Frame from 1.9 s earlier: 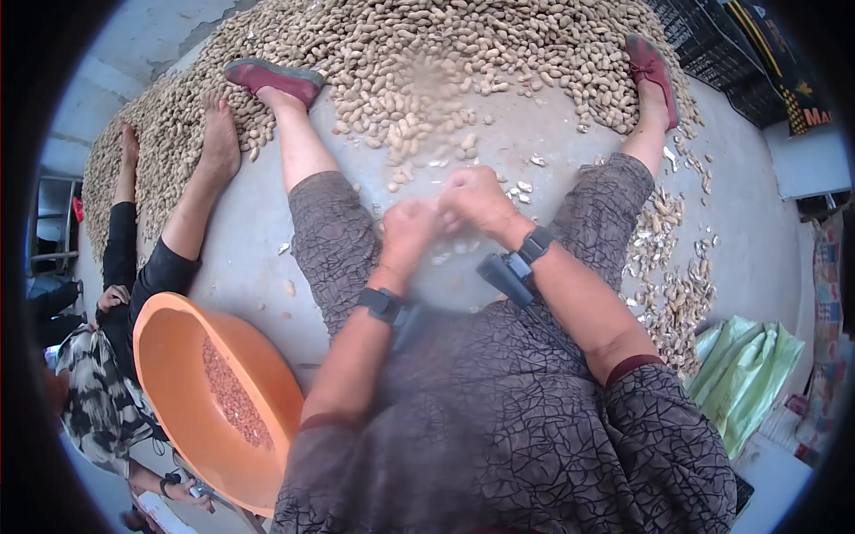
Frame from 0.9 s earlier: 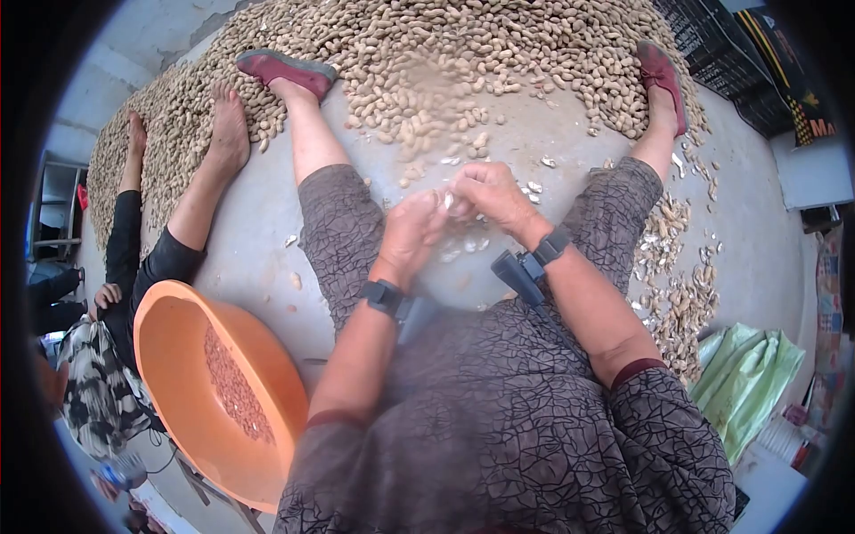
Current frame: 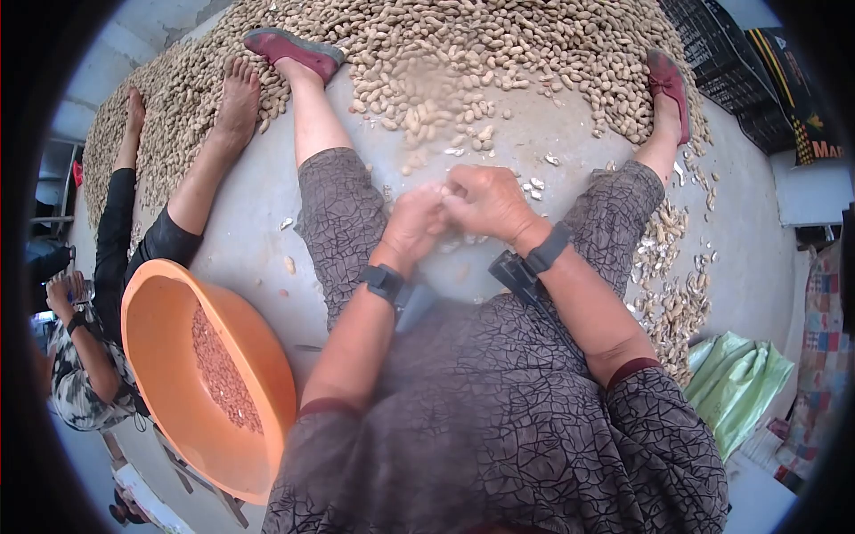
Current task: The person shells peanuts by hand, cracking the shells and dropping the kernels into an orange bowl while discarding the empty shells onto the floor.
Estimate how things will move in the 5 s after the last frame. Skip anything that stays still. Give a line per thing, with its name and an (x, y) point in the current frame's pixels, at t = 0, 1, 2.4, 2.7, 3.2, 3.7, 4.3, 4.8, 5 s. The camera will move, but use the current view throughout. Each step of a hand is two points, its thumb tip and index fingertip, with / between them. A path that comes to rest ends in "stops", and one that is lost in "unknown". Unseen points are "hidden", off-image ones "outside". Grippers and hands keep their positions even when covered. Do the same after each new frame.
peanut pod: hidden (488, 146) (447, 182) (448, 181) (448, 185) (448, 192) (450, 178) stops
left hand: (439, 188)/(451, 192) (429, 187)/(441, 191) (440, 186)/(447, 183) (441, 183)/(444, 184) (447, 188)/(450, 182) (444, 192)/(448, 190) (302, 177)/(321, 172) (169, 327)/(170, 336) (185, 331)/(178, 334)
right hand: (450, 197)/(458, 191) (491, 150)/(490, 144) (454, 183)/(445, 178) (450, 181)/(443, 179) (453, 185)/(448, 184) (452, 189)/(451, 188) (459, 175)/(447, 171) stops

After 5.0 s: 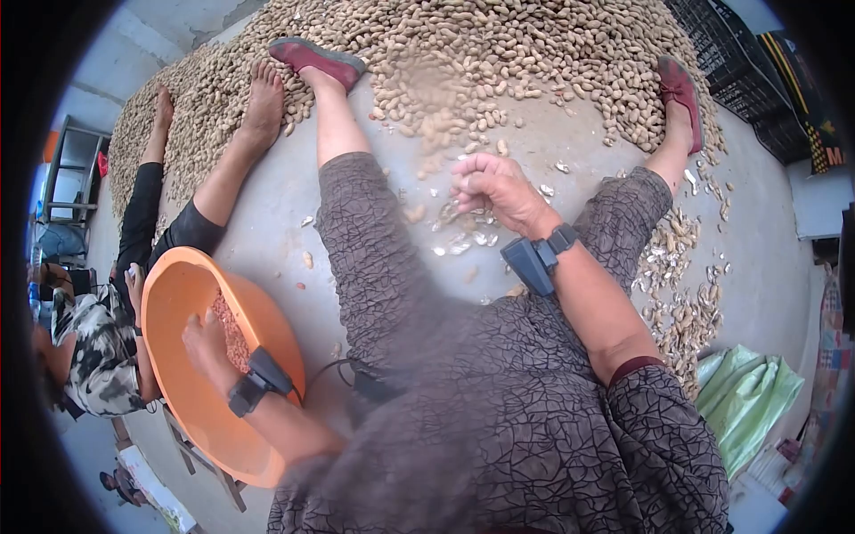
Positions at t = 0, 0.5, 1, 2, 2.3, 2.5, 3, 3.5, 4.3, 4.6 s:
peanut pod: (456, 179) (448, 186) (441, 201) (442, 200) (442, 198) (443, 197) (444, 195) (443, 198) (442, 203) (441, 213)
left hand: (203, 313)/(196, 315) (432, 186)/(449, 181) (433, 199)/(444, 193) (452, 201)/(461, 184) (453, 211)/(465, 190) (453, 209)/(465, 197) (441, 197)/(454, 191) (446, 189)/(458, 191) (437, 198)/(443, 205) (438, 200)/(452, 200)
right hand: (463, 180)/(455, 173) (456, 187)/(451, 176) (446, 202)/(441, 189) (444, 201)/(431, 197) (442, 197)/(435, 201) (443, 197)/(438, 200) (452, 200)/(450, 200) (455, 185)/(449, 195) (448, 202)/(449, 208) (445, 218)/(452, 210)

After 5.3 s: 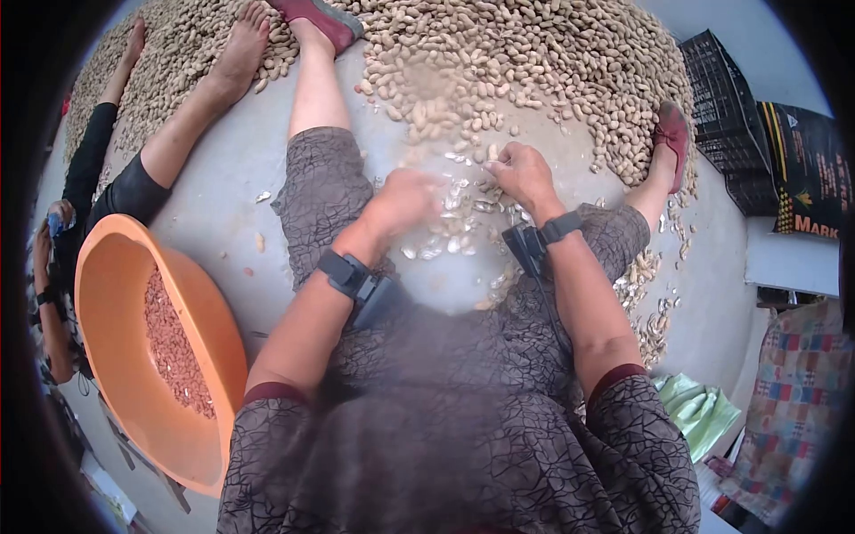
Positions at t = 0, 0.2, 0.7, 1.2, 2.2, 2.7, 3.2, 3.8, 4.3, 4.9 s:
peanut pod: (493, 154) (491, 153) (465, 163) (446, 160) (456, 166) (456, 160) (445, 170) (444, 165) (433, 173) (433, 183)
left hand: (432, 193)/(444, 186) (429, 181)/(444, 168) (437, 165)/(447, 153) (445, 159)/(452, 152) (458, 185)/(473, 178) (454, 176)/(472, 157) (441, 165)/(455, 162) (436, 165)/(453, 160) (423, 170)/(437, 167) (427, 164)/(440, 176)
right hand: (487, 164)/(503, 168) (486, 157)/(503, 160) (469, 167)/(469, 169) (461, 164)/(463, 159) (456, 165)/(452, 162) (450, 165)/(448, 168) (440, 172)/(440, 171) (447, 161)/(435, 166) (433, 172)/(434, 179) (433, 192)/(444, 190)

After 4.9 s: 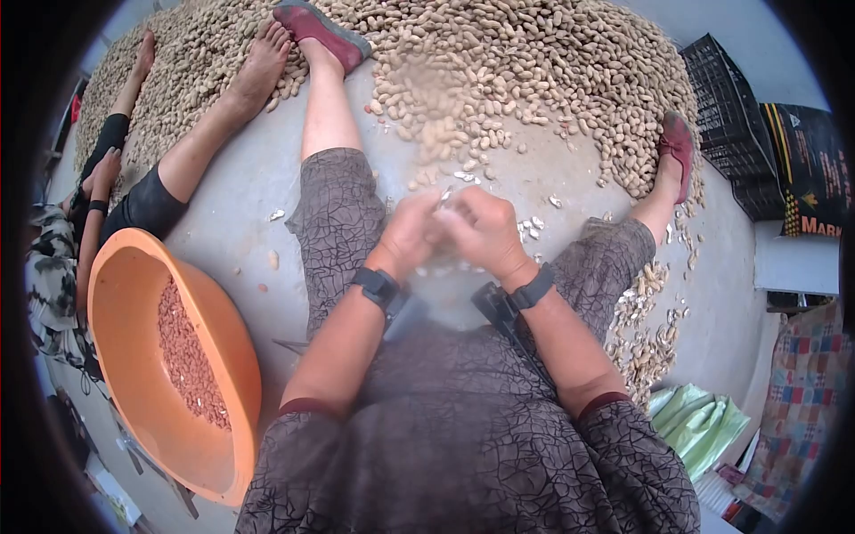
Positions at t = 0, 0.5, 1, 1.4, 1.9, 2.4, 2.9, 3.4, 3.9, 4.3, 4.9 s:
peanut pod: (442, 204) (459, 213) hidden hidden hidden hidden hidden hidden hidden hidden hidden
peanut pod: hidden hidden (515, 197) (501, 176) (489, 173) (487, 187) (471, 206) (458, 216) (448, 221) (457, 225) (456, 218)
left hand: (437, 185)/(450, 197) (443, 193)/(457, 197) (469, 225)/(466, 223) (469, 226)/(461, 219) (470, 233)/(457, 228) (478, 237)/(466, 248) (458, 209)/(463, 215) (457, 219)/(465, 210) (461, 223)/(478, 209) (467, 243)/(481, 228) (458, 210)/(475, 215)
right hand: (443, 214)/(453, 211) (476, 206)/(461, 204) (522, 203)/(525, 203) (500, 179)/(502, 182) (485, 177)/(495, 175) (492, 185)/(483, 184) (478, 207)/(476, 208) (462, 220)/(472, 208) (452, 225)/(453, 212) (457, 219)/(459, 221) (468, 215)/(452, 224)

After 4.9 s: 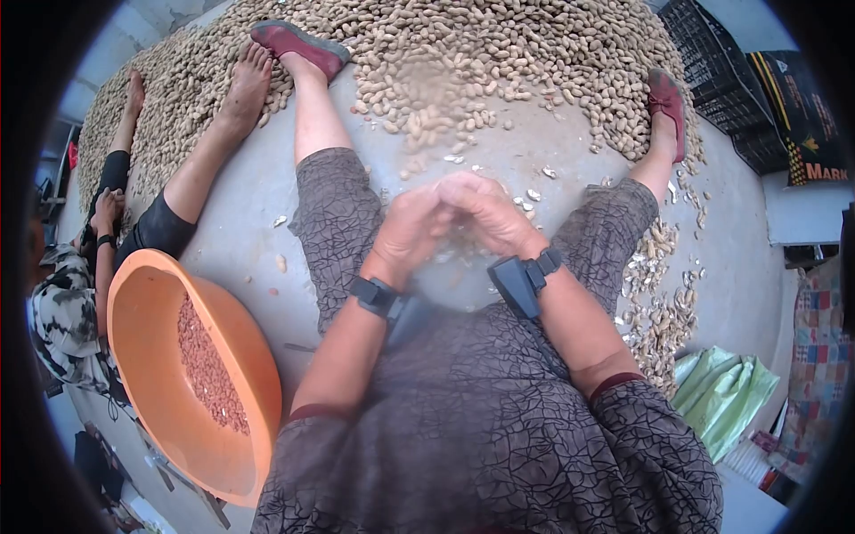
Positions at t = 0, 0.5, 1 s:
left hand: (440, 184)/(458, 188) (427, 183)/(445, 172) (439, 193)/(456, 176)
right hand: (447, 186)/(435, 198) (449, 190)/(443, 192) (448, 189)/(444, 182)

